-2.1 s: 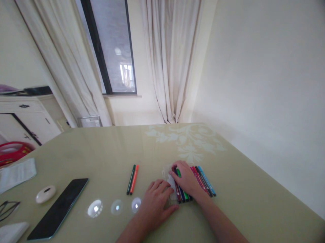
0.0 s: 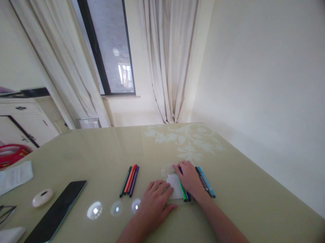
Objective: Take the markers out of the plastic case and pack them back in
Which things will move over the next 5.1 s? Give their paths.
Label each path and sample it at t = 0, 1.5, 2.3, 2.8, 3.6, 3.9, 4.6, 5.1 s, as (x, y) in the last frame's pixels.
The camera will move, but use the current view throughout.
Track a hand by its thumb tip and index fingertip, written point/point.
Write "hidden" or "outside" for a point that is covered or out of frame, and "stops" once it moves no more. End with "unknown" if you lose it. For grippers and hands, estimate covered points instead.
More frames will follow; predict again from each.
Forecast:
bright green marker: (182, 187) (142, 170) (134, 170) (129, 179) stops
dark blue marker: (186, 191) (144, 172) (137, 177) (131, 182) stops
pink marker: hidden (190, 186) (191, 188) (191, 189) (194, 180) (171, 190) (146, 173) (140, 177)
yellow marker: hidden hidden (195, 192) (196, 192) (198, 185) (174, 194) (149, 174) (142, 178)
magenta marker: (196, 181) (196, 181) (196, 181) (196, 181) (196, 181) (196, 181) (196, 184) (198, 188)
left hand: (176, 207)/(175, 190) (138, 176)/(141, 166) (150, 178)/(150, 166) (174, 205)/(176, 188) (173, 202)/(175, 184) (173, 198)/(172, 177) (140, 182)/(146, 170) (140, 176)/(143, 170)
right hand: (174, 164)/(177, 171) (184, 156)/(180, 162) (181, 162)/(183, 170) (180, 161)/(184, 170) (194, 152)/(197, 166) (173, 166)/(173, 177) (188, 157)/(188, 164) (187, 161)/(189, 168)

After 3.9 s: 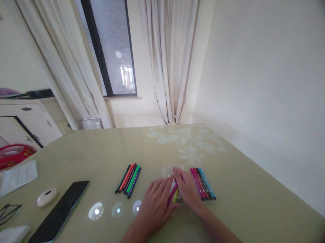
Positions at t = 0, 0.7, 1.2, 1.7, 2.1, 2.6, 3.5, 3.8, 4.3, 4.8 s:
pink marker: (173, 192) (147, 174) (142, 177) (132, 183) stops
yellow marker: (176, 195) (150, 175) (144, 179) (137, 183) stops
magenta marker: (197, 184) (198, 185) (200, 190) (201, 191) (198, 181) (178, 188) (147, 185) (139, 184) stops
red marker: (200, 184) hidden hidden (205, 194) (208, 189) (180, 201) (146, 173) (142, 185) stops
black marker: (204, 184) (204, 184) (204, 184) (204, 184) (204, 184) (204, 184) (207, 192) (208, 194) (207, 192) (177, 192)
light blue marker: (207, 184) (207, 184) (207, 184) (207, 184) (207, 184) (207, 184) hidden hidden (211, 194) (179, 194)
left hand: (174, 200)/(174, 179) (141, 183)/(148, 171) (142, 177)/(145, 171) (174, 206)/(174, 187) (173, 205)/(174, 187) (183, 212)/(179, 184) (145, 180)/(148, 172) (178, 210)/(179, 191) (175, 204)/(178, 192) (179, 207)/(177, 183)
right hand: (174, 167)/(175, 179) (190, 158)/(190, 166) (189, 162)/(191, 169) (187, 160)/(191, 168) (198, 153)/(203, 168) (180, 165)/(182, 179) (194, 160)/(197, 170) (194, 160)/(197, 169) (190, 160)/(199, 170) (181, 161)/(184, 176)

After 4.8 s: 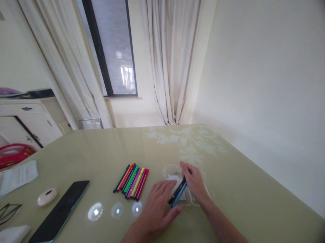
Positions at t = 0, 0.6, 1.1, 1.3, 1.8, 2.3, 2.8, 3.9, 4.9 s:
clear plastic case: (189, 186) (190, 187) (200, 180) (208, 177) (209, 177) (214, 178) stops
dark green marker: (121, 178) (121, 178) (120, 172) (124, 169) (123, 166) stops
orange marker: (125, 178) (125, 178) (126, 171) (128, 168) stops
yellow marker: (138, 183) (138, 177) (138, 173) (138, 172) (135, 174) (133, 176) (132, 178) stops
magenta marker: (140, 184) (141, 179) (141, 175) (141, 173) (137, 176) (135, 178) (133, 180) stops
red marker: (143, 185) (143, 180) (143, 177) (143, 175) (139, 178) (136, 179) (134, 181) stops
black marker: (177, 192) (150, 175) (145, 178) (145, 178) (140, 180) (139, 181) (137, 183) (141, 178) (152, 184)
light blue marker: (179, 195) (151, 178) (146, 179) (146, 179) (141, 181) (146, 185) (158, 186) (155, 200) (155, 200)
left hand: (179, 207)/(177, 183) (152, 181)/(146, 168) (147, 178)/(136, 165) (147, 178)/(138, 164) (142, 181)/(137, 163) (148, 182)/(147, 181) (160, 185)/(161, 187) (147, 177)/(147, 177) (158, 181)/(159, 177)
right hand: (182, 162)/(184, 176) (178, 176)/(175, 170) (188, 171)/(184, 165) (195, 168)/(190, 163) (195, 166)/(193, 162) (189, 162)/(188, 159) (164, 182)/(159, 185) (174, 171)/(172, 170) (167, 177)/(163, 177)

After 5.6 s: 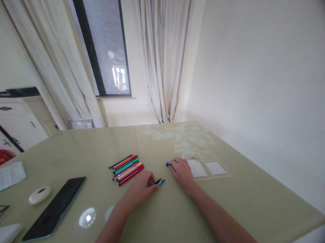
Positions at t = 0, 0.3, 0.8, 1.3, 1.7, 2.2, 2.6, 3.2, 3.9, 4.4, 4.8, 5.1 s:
magenta marker: (131, 173) (131, 173) (131, 173) (131, 173) (131, 173) (134, 172) (137, 172) (155, 175) (145, 183) (147, 185) stops
red marker: (132, 175) (132, 175) (143, 173) (154, 174) (143, 171) (146, 185) (146, 185) (146, 185) (146, 185) (149, 186) (148, 188) (148, 189)
left hand: (157, 185)/(154, 185) (156, 178)/(152, 182) (145, 171)/(144, 174) (157, 174)/(159, 173) (151, 170)/(150, 166) (141, 169)/(142, 172) (139, 170)/(138, 171) (158, 175)/(158, 175) (149, 173)/(146, 170) (154, 188)/(150, 184) (152, 179)/(149, 177) (133, 171)/(133, 171)
right hand: (170, 165)/(169, 166) (170, 164)/(169, 163) (163, 163)/(161, 161) (162, 171)/(157, 171) (168, 161)/(164, 161) (173, 160)/(171, 161) (170, 162)/(165, 160) (160, 174)/(160, 174) (170, 163)/(166, 161) (169, 167)/(170, 168) (170, 166)/(171, 167) (171, 161)/(171, 164)

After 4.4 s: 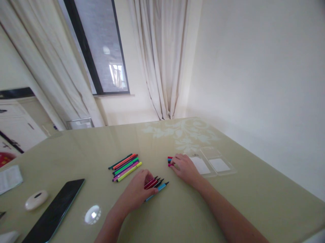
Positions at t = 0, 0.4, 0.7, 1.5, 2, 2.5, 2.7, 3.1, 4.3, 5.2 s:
pink marker: (126, 171) (126, 171) (126, 171) (126, 171) (126, 171) (133, 168) (136, 171) (155, 173) (146, 174) (142, 181)
yellow marker: (129, 171) (129, 171) (135, 170) (148, 176) (142, 186) stops
yellow cap: hidden hidden hidden (163, 166) (170, 166) (170, 163) hidden hidden hidden (171, 163)
pink cap: hidden hidden hidden hidden hidden hidden hidden hidden (163, 165) (180, 162)
left hand: (156, 187)/(151, 183) (153, 178)/(150, 176) (134, 170)/(133, 170) (157, 173)/(150, 176) (143, 169)/(141, 172) (132, 170)/(132, 169) (135, 169)/(134, 169) (156, 174)/(158, 174) (154, 174)/(152, 170) (131, 169)/(130, 168)
right hand: (171, 165)/(172, 166) (171, 164)/(172, 164) (172, 159)/(173, 161) (166, 167)/(164, 166) (170, 167)/(171, 167) (169, 164)/(169, 163) (166, 167)/(165, 165) (160, 173)/(159, 170) (166, 165)/(162, 165) (178, 160)/(177, 161)

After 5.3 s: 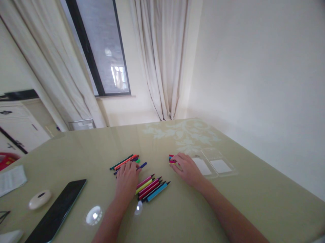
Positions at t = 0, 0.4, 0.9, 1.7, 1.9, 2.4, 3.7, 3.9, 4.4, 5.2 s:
purple marker: hidden (126, 166) (126, 166) (126, 166) (126, 166) (126, 166) (128, 166) (130, 169) (155, 176) (136, 175)
bright green marker: (127, 168) (127, 168) (127, 168) (153, 169) (156, 175) (156, 178) (139, 179) stops
dark blue marker: (138, 169) (155, 176) (140, 178) (140, 181) stops
left hand: (139, 169)/(138, 169) (161, 177)/(160, 177) (143, 171)/(142, 173) (151, 170)/(153, 168) (160, 176)/(160, 175) (162, 176)/(156, 180) (128, 169)/(127, 165) (128, 169)/(128, 166) (157, 176)/(162, 174) (139, 170)/(139, 173)
right hand: (171, 164)/(171, 161) (162, 177)/(160, 174) (183, 155)/(178, 156) (170, 165)/(167, 159) (164, 174)/(159, 171) (163, 174)/(158, 174) (182, 165)/(182, 166) (181, 163)/(181, 165) (163, 174)/(161, 171) (182, 156)/(179, 157)

